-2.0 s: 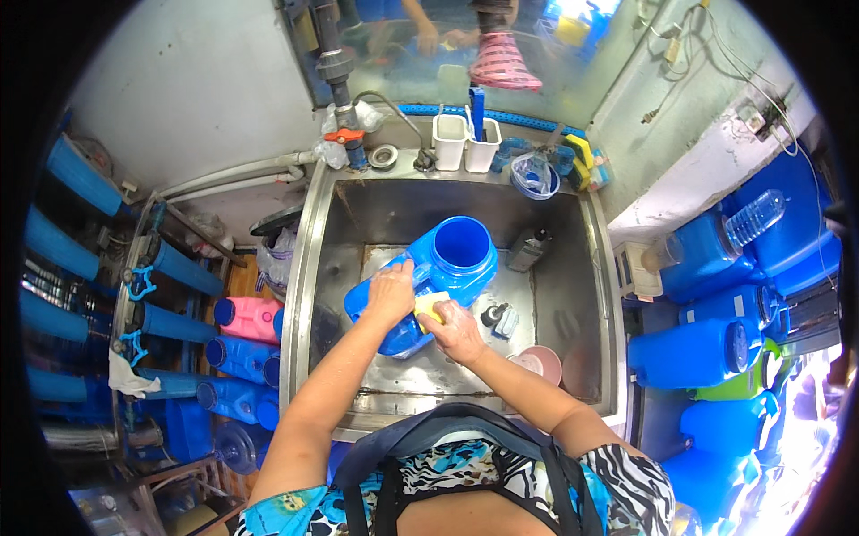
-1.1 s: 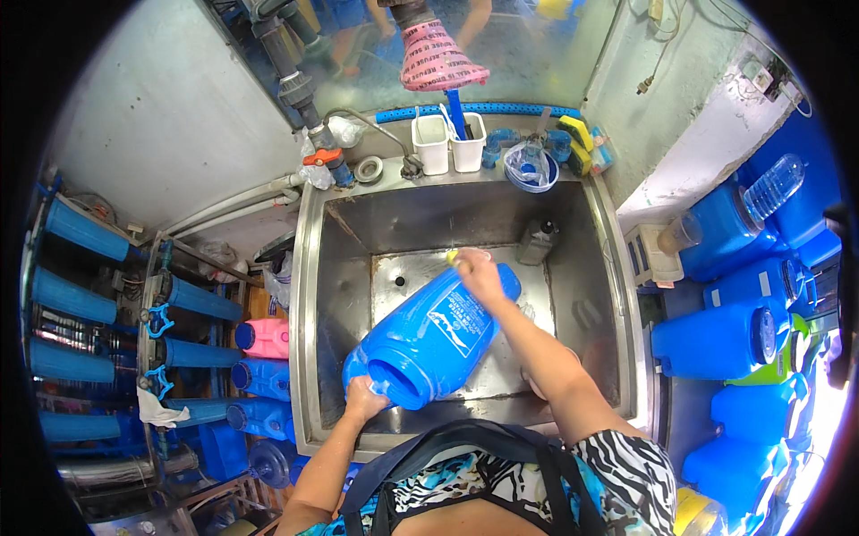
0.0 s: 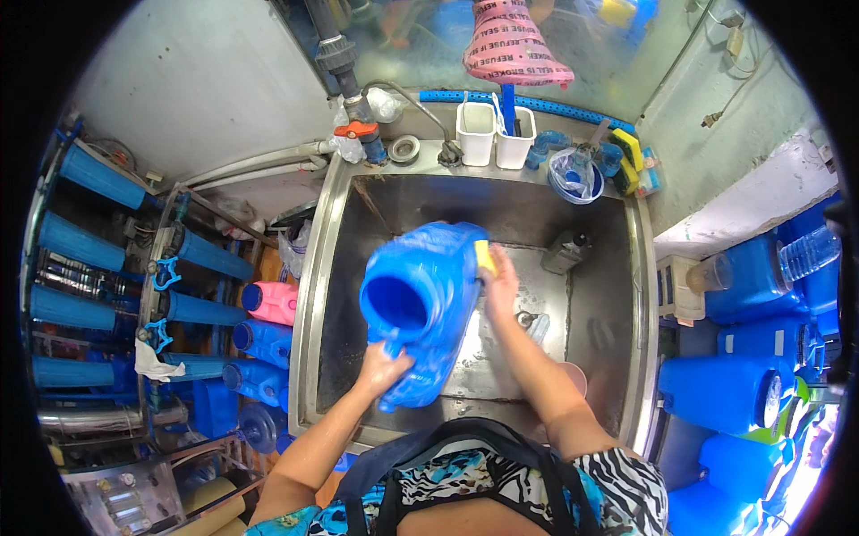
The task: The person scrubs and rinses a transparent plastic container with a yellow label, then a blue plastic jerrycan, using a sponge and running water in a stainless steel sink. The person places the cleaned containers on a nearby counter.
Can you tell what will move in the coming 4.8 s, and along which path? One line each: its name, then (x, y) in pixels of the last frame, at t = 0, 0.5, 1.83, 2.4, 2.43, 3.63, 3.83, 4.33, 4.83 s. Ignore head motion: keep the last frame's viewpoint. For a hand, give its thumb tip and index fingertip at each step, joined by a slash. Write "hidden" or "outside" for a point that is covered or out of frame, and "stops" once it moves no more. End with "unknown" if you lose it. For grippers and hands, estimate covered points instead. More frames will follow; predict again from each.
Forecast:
blue plastic jerrycan: (423, 311) (423, 299) (436, 324) (432, 322) (431, 322) (442, 354) stops
yellow and green sponge: (485, 257) (469, 230) (470, 279) (491, 270) (489, 270) (433, 323) (517, 274) (532, 286) (485, 282)
left hand: (411, 358)/(404, 357) (417, 323)/(416, 310) (409, 363)/(410, 318) (412, 342)/(406, 324) (411, 336)/(406, 323) (450, 364)/(391, 295) (449, 369)/(395, 303) (452, 371)/(405, 307) (474, 383)/(468, 349)
right hand: (484, 271)/(493, 250) (483, 248)/(468, 243) (472, 298)/(461, 287) (487, 261)/(492, 260) (485, 261)/(492, 257) (444, 332)/(435, 316) (508, 280)/(507, 273) (531, 293)/(521, 278) (489, 298)/(467, 285)

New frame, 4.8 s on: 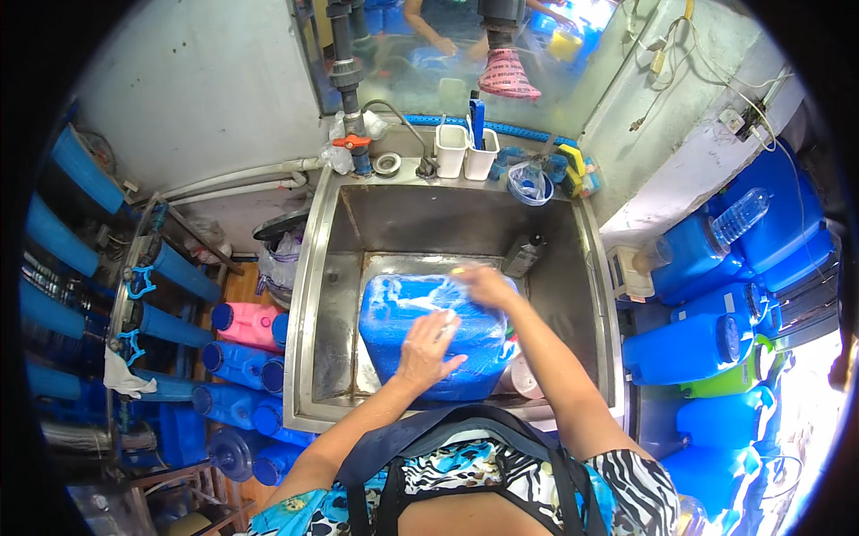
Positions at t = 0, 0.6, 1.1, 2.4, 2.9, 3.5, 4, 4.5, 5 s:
yellow and green sponge: (460, 273) (376, 329) (390, 277) (437, 271) (360, 302) (454, 279) (509, 285) (510, 326) (484, 346)
left hand: (462, 359)/(455, 324) (468, 361)/(466, 328) (470, 365)/(466, 333) (471, 366)/(472, 333) (472, 366)/(467, 335) (392, 283)/(389, 277) (396, 285)/(390, 276) (405, 296)/(396, 278) (453, 367)/(453, 302)
right hand: (465, 287)/(445, 277) (401, 316)/(376, 320) (404, 293)/(378, 288) (447, 286)/(427, 278) (359, 310)/(355, 308) (460, 297)/(448, 281) (490, 307)/(487, 298) (513, 340)/(505, 328) (478, 323)/(474, 325)

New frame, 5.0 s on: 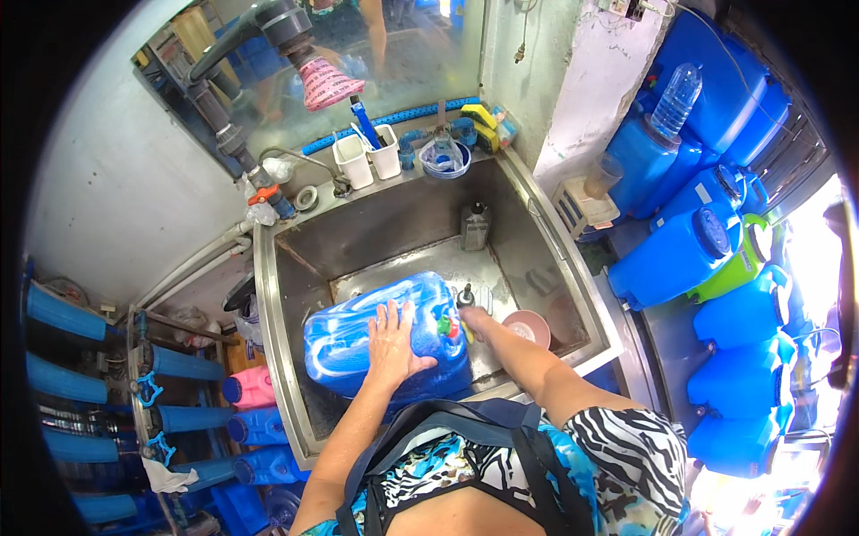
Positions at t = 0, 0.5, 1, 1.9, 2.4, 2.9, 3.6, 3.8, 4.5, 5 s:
blue plastic jerrycan: (387, 342) (380, 343) (374, 335) (372, 332) (376, 326) (381, 321) (384, 326) (381, 330) stops
yellow and green sponge: (467, 328) (442, 285) (391, 281) (421, 303) (503, 326) hidden hidden hidden (510, 341) (510, 341)
blue and white scrub brush: (483, 301) (483, 301) (483, 301) (483, 301) (483, 301) (484, 309) (418, 257) (437, 284) (458, 297) (445, 323)
left hand: (432, 364)/(407, 304) (428, 355)/(393, 307) (375, 279)/(369, 284) (384, 281)/(378, 274) (409, 311)/(382, 272) (432, 348)/(396, 309) (413, 315)/(382, 276) (411, 320)/(385, 279) (430, 344)/(398, 298) (415, 331)/(388, 285)
right hand: (452, 309)/(451, 312) (438, 287)/(432, 293) (409, 296)/(394, 278) (431, 312)/(428, 303) (503, 327)/(500, 325) (481, 314)/(479, 309) (411, 244)/(424, 255) (412, 304)/(429, 306) (461, 266)/(457, 280) (416, 320)/(434, 329)

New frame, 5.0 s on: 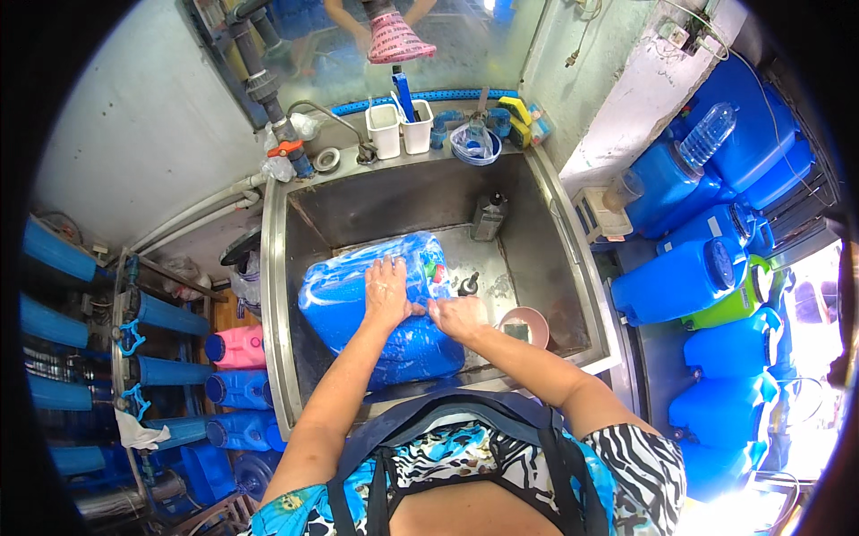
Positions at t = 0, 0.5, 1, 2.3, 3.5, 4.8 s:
blue and white scrub brush: (454, 307) (445, 259) (480, 313) (467, 313) (454, 318) (452, 290)
left hand: (419, 311)/(399, 261) (420, 313)/(400, 262) (432, 318)/(413, 278) (423, 312)/(408, 257) stops
right hand: (424, 300)/(439, 311) (434, 253)/(442, 264) (454, 300)/(456, 296) (445, 270)/(446, 299) (441, 269)/(438, 290) (418, 306)/(420, 294)

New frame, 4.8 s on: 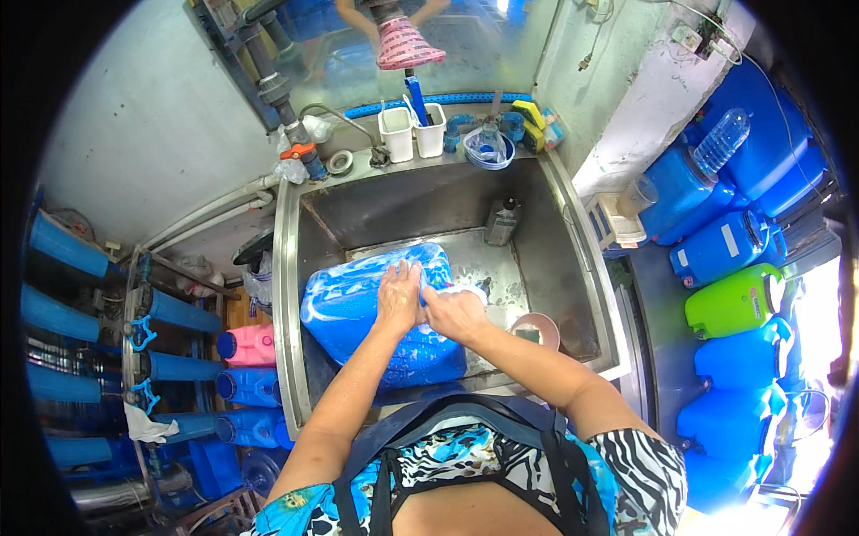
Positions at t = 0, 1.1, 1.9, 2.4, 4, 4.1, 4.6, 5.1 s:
blue plastic jerrycan: (384, 314) (382, 315) (384, 311) (387, 310) (392, 308) (392, 308) (400, 317) (402, 304)
blue and white scrub brush: (463, 295) (463, 284) (464, 307) (452, 264) hidden hidden hidden hidden
left hand: (428, 309)/(415, 260) (451, 313)/(418, 271) (423, 314)/(414, 256) (419, 304)/(411, 248) (314, 162)/(305, 158) (315, 168)/(309, 164) (415, 398)/(407, 388) (422, 383)/(411, 371)
right hand: (429, 310)/(432, 298) (473, 256)/(467, 259) (477, 282)/(474, 283) (426, 255)/(432, 254) (464, 245)/(464, 250) (460, 238)/(457, 248) (433, 195)/(404, 208) (417, 209)/(400, 215)

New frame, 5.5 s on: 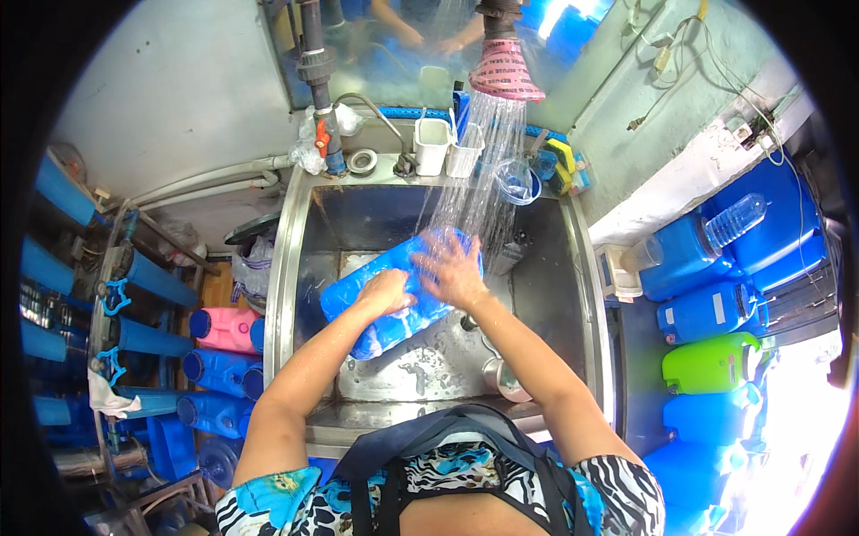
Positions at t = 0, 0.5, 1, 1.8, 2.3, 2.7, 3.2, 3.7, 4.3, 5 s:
blue plastic jerrycan: (399, 292) (411, 270) (415, 267) (399, 272) (419, 267) (411, 299) (412, 287) (410, 316) (386, 314) (433, 287)
left hand: (414, 305)/(403, 287) (427, 258)/(421, 262) (434, 249)/(447, 251) (402, 251)/(420, 255) (442, 244)/(445, 258) (418, 312)/(412, 295) (431, 291)/(414, 279) (378, 357)/(370, 352) (353, 366)/(351, 364) (449, 291)/(442, 288)
right hand: (423, 281)/(418, 257) (421, 238)/(446, 210) (429, 259)/(429, 268) (410, 242)/(407, 259) (418, 244)/(415, 254) (400, 269)/(419, 272) (454, 241)/(474, 233) (407, 289)/(401, 268) (400, 280)/(407, 261) (419, 257)/(425, 260)

